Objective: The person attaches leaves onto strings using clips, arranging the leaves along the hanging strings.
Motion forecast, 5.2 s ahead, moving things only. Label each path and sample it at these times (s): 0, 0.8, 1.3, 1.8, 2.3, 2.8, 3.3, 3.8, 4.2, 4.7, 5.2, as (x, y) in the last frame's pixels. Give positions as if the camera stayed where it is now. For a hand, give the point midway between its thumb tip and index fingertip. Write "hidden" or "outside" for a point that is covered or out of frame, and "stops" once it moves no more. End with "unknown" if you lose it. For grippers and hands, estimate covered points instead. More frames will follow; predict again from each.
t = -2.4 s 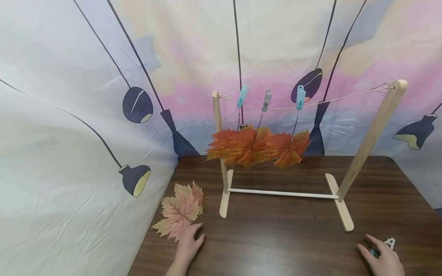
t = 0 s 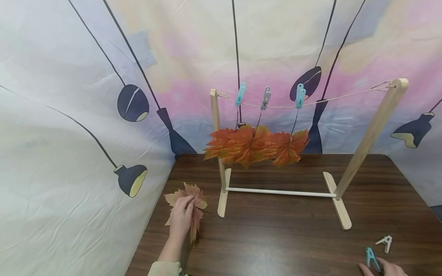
orange maple leaf: (194, 212) (204, 214) (216, 213) (231, 202) (257, 198) (270, 192) (277, 192) (284, 186) (289, 188) (302, 174) (309, 163)
turquoise clothespin: (372, 258) (370, 256) (368, 239) (365, 219) (357, 203) (356, 185) (354, 169) (353, 152) (356, 142) (357, 123) (357, 108)
left hand: (188, 200) (194, 197) (205, 192) (226, 192) (247, 188) (262, 181) (276, 173) (287, 167) (294, 161) (306, 149) (310, 139)
right hand: (363, 266) (367, 263) (368, 241) (365, 221) (360, 204) (359, 182) (359, 165) (360, 145) (363, 132) (364, 109) (364, 92)

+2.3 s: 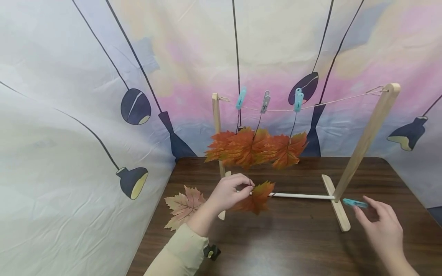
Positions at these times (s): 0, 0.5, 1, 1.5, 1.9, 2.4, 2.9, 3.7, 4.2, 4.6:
orange maple leaf: (257, 199) (270, 192) (277, 193) (284, 187) (289, 188) (301, 175) (307, 164) (313, 162) (315, 161) hidden
turquoise clothespin: (355, 203) (353, 185) (351, 170) (350, 153) (353, 143) (353, 125) (352, 110) (348, 93) (343, 87) hidden
left hand: (248, 189) (262, 182) (276, 174) (287, 168) (293, 162) (305, 150) (308, 141) (318, 130) (321, 123) unknown
right hand: (357, 205) (356, 183) (356, 166) (356, 146) (359, 134) (359, 112) (358, 95) (354, 75) (349, 64) unknown

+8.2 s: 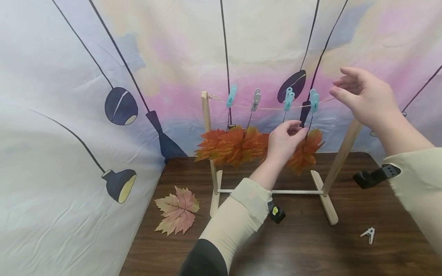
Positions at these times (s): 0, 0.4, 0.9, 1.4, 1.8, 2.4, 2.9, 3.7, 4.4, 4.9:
left hand: (300, 126) (299, 131) (284, 144) (278, 157) (274, 167) (256, 187) (245, 200) (220, 216) (209, 218) (205, 219)
right hand: (332, 76) (339, 82) (342, 93) (348, 108) (349, 114) (354, 138) (361, 157) (359, 182) (356, 202) (358, 216)

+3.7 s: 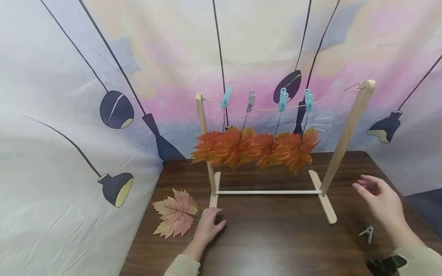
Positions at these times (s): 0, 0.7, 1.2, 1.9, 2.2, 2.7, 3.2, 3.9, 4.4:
orange maple leaf: (175, 213) (175, 213) (175, 213) (177, 213) (174, 216) (172, 219) (173, 225) (181, 223) (188, 232)
pale grey clothespin: (367, 234) (367, 234) (367, 234) (366, 232) (364, 232) (363, 230) (363, 229) stops
left hand: (219, 217) (208, 220) (203, 221) (200, 225) (200, 227) (195, 226) (201, 220) (208, 216) (210, 210)
right hand: (355, 182) (354, 202) (356, 215) (361, 230) stops

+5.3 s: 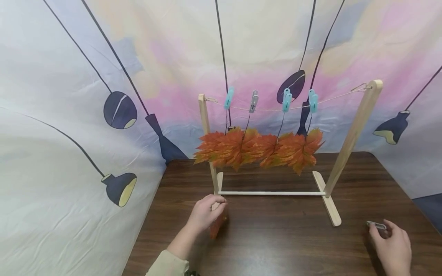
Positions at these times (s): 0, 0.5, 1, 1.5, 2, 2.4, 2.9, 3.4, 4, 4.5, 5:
orange maple leaf: (217, 225) (225, 220) (237, 216) (253, 204) (270, 200) (278, 199) (280, 196) (289, 185) (303, 173) (315, 170) (315, 164)
pale grey clothespin: (376, 225) (378, 215) (377, 198) (376, 179) (378, 171) (377, 161) (373, 149) (363, 134) (360, 116) (364, 105) (361, 98)
left hand: (221, 205) (225, 205) (233, 197) (246, 188) (263, 182) (272, 177) (280, 171) (292, 156) (304, 143) (320, 135) (319, 126)
right hand: (377, 225) (379, 213) (382, 196) (382, 175) (388, 163) (387, 153) (383, 139) (374, 123) (372, 102) (378, 90) (377, 77)

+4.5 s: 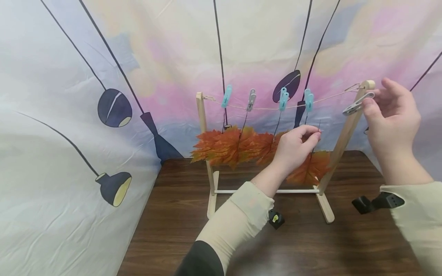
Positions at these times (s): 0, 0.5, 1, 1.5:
orange maple leaf: (311, 168) (311, 162) (317, 155) (321, 153)
pale grey clothespin: (358, 104) (355, 98) (345, 88) (345, 84)
left hand: (315, 134) (315, 125) (319, 115) (323, 114)
right hand: (371, 90) (371, 77) (357, 64) (351, 60)

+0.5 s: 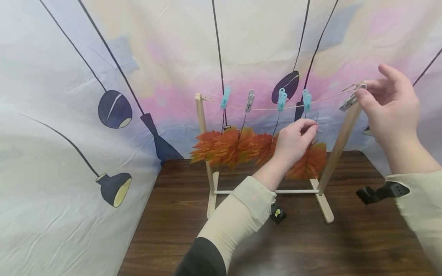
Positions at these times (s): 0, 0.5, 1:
orange maple leaf: (309, 162) (315, 155) (319, 153)
pale grey clothespin: (352, 98) (343, 88) (342, 85)
left hand: (313, 125) (316, 116) (321, 114)
right hand: (367, 78) (354, 65) (348, 61)

